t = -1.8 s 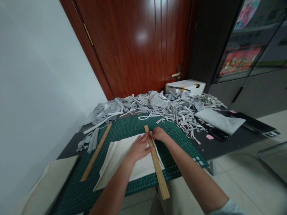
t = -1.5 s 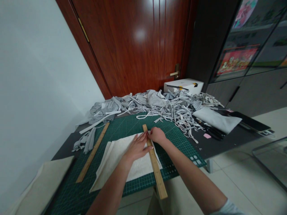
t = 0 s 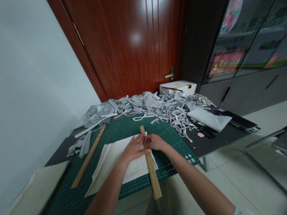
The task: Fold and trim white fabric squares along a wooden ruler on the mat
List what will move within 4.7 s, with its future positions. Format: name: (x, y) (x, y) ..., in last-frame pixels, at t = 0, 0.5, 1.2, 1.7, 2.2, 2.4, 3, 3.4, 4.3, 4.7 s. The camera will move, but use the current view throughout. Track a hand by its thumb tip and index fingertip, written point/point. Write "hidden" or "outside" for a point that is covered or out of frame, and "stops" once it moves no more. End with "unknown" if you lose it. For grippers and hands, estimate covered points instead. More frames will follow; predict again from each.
left hand: (148, 150)/(147, 135) (142, 146)/(146, 135) (147, 147)/(146, 135) (148, 148)/(147, 135) (143, 145)/(146, 136) (141, 143)/(143, 133) (113, 156)/(110, 147) (114, 157)/(110, 147) (146, 138)/(146, 132) (147, 144)/(146, 133)
right hand: (148, 145)/(146, 145) (147, 148)/(146, 143) (156, 162)/(150, 157) (163, 165)/(157, 167) (133, 166)/(140, 149) (134, 167)/(141, 150) (133, 169)/(139, 152) (134, 168)/(141, 151) (134, 169)/(139, 153) (149, 172)/(143, 160)

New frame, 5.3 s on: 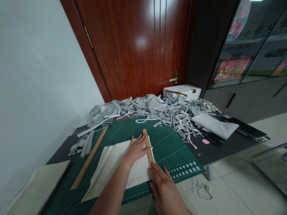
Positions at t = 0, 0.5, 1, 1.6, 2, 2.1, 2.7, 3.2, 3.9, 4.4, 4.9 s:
right hand: (154, 184)/(148, 170) (157, 169)/(151, 160) (150, 142)/(147, 136) (149, 141)/(150, 136) (150, 140)/(146, 134) (151, 140)/(147, 134) (151, 140)/(147, 136) (152, 139)/(150, 135) (149, 138)/(149, 138) (150, 137)/(149, 136) (157, 143)/(154, 144)

